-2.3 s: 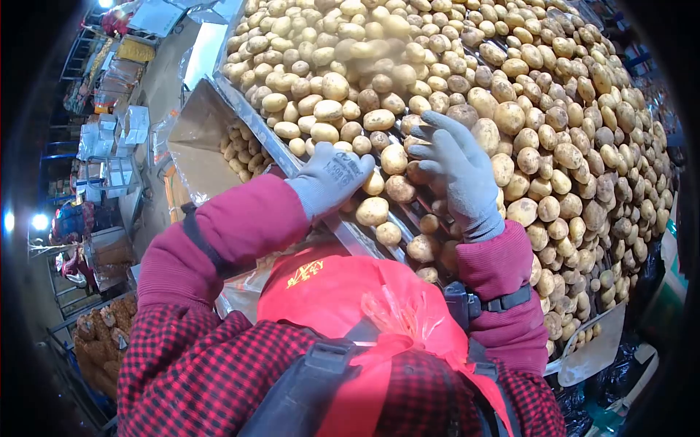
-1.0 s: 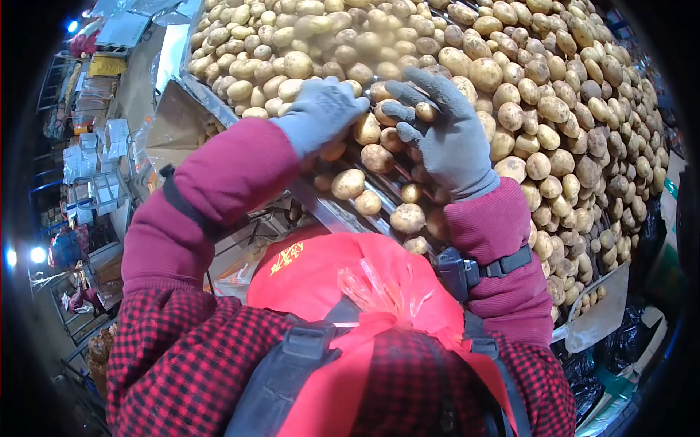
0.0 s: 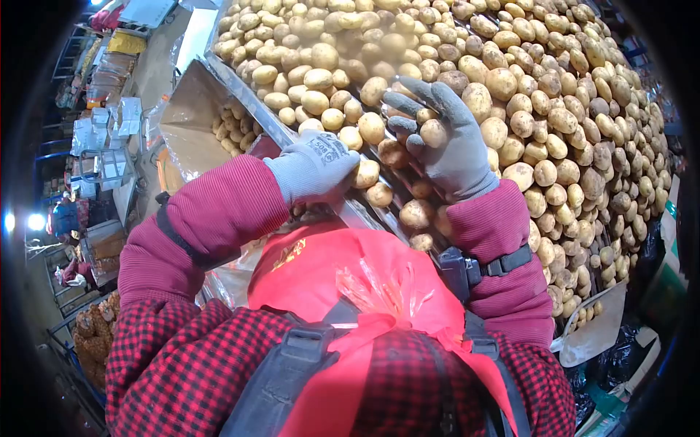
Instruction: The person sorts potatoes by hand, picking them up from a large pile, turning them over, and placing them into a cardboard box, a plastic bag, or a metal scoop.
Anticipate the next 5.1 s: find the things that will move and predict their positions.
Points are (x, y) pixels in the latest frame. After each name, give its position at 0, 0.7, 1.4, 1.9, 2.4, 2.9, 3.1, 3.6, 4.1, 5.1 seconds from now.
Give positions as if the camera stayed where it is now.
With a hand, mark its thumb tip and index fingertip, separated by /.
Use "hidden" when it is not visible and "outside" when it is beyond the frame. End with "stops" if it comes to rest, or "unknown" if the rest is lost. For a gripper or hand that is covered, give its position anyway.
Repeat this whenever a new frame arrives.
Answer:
handful of small potatoes: (434, 133) (446, 127) (480, 99) (492, 98) (488, 99) (487, 98) (489, 94) (483, 96) (475, 97) (480, 95)
left hand: (342, 185)/(339, 169) (350, 187)/(354, 168) (454, 44)/(458, 22) (441, 42)/(433, 24) (350, 22)/(345, 9) (388, 29)/(401, 11) (391, 41)/(401, 13) (373, 55)/(393, 31) (399, 40)/(386, 33) (395, 63)/(393, 47)
right hand: (413, 123)/(405, 86) (434, 103)/(421, 70) (473, 104)/(475, 53) (477, 106)/(487, 56) (470, 105)/(483, 57) (464, 105)/(477, 58) (464, 99)/(478, 55) (461, 104)/(474, 55) (454, 108)/(475, 56) (473, 100)/(488, 58)

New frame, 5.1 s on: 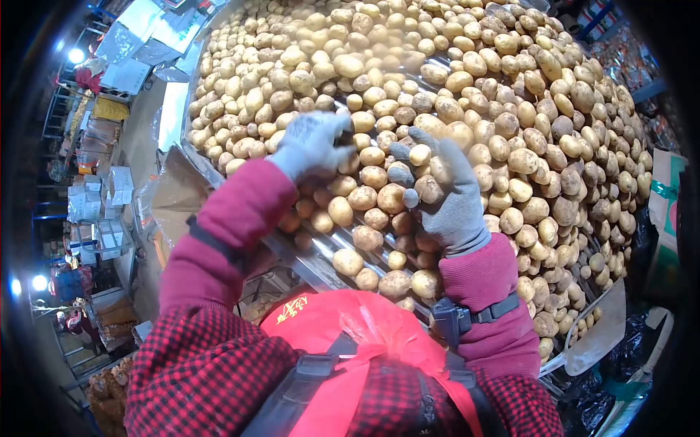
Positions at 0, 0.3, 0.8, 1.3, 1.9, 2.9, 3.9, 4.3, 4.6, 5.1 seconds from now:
handful of small potatoes: (430, 173) (428, 173) (428, 173) (423, 174) (435, 171) (434, 170) (475, 162) (460, 164) stops
small tan potato: (342, 140) (343, 163) (311, 145) (276, 127) (218, 298) hidden hidden hidden hidden hidden
left hand: (351, 143)/(347, 127) (347, 174)/(354, 154) (344, 129)/(357, 108) (284, 134)/(286, 108) (210, 280)/(214, 273) (267, 341)/(266, 347) (437, 113)/(437, 91) (372, 106)/(375, 98) (410, 101)/(418, 78) (406, 107)/(419, 92)
right hand: (422, 183)/(434, 127) (409, 188)/(432, 129) (411, 181)/(422, 132) (424, 179)/(431, 133) (448, 150)/(426, 129) (444, 162)/(436, 131) (503, 140)/(469, 122) (441, 180)/(470, 130) (440, 175)/(466, 118) (437, 178)/(460, 120)

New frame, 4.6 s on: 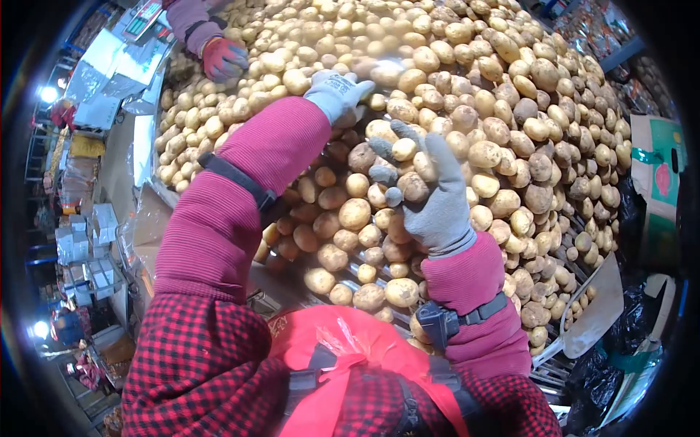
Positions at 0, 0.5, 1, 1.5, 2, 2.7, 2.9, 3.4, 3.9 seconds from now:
left hand: (362, 109)/(369, 84) (358, 115)/(370, 98) (422, 176)/(432, 122) (325, 144)/(321, 111) (293, 129)/(297, 110) (301, 118)/(302, 103) (302, 119)/(300, 101) (361, 99)/(369, 82) (379, 109)/(379, 93)
right hand: (392, 185)/(413, 121) (387, 190)/(405, 125) (451, 136)/(407, 122) (386, 180)/(419, 120) (390, 176)/(406, 129) (384, 186)/(408, 129) (383, 188)/(408, 128) (384, 188)/(410, 126) (384, 180)/(405, 124)

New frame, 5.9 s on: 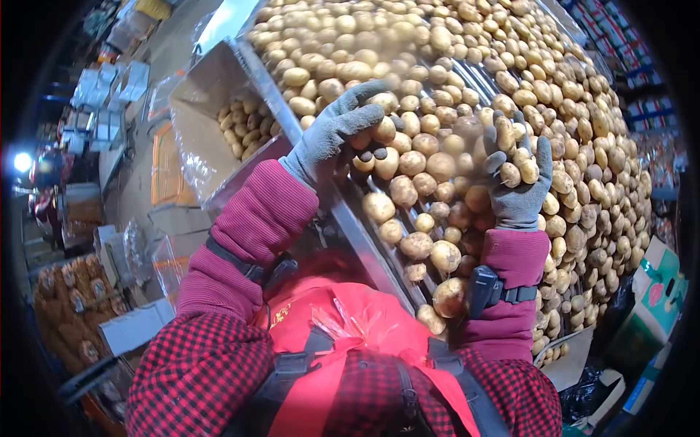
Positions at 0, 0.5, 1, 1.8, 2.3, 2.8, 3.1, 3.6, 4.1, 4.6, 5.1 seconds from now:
handful of small potatoes: (516, 155) (518, 171) (552, 272) (549, 365) (548, 352) (548, 352) (548, 352) (548, 352) (548, 352) (548, 352) hidden
handful of yellow potatoes: (375, 122) (464, 147) (548, 229) (559, 362) hidden hidden hidden hidden hidden hidden hidden
small blemished potato: hidden hidden hidden hidden hidden hidden hidden hidden hidden (567, 272) (473, 207)
left hand: (378, 110)/(388, 92) (471, 134)/(480, 108) (564, 227)/(573, 201) (575, 368)/(577, 361) (565, 342)/(571, 350) (588, 330)/(597, 332) (590, 228)/(609, 229) (553, 298)/(566, 293) (553, 297)/(567, 293) (552, 288)/(584, 267) (474, 226)/(478, 188)
right hand: (537, 148)/(513, 116) (502, 176)/(533, 148) (570, 296)/(592, 273) (549, 368)/(573, 365) (555, 403)/(560, 396) (550, 406)/(557, 397) (543, 406)/(552, 401) (550, 361)/(560, 364) (546, 359)/(551, 363) (567, 283)/(569, 264) (495, 202)/(469, 204)

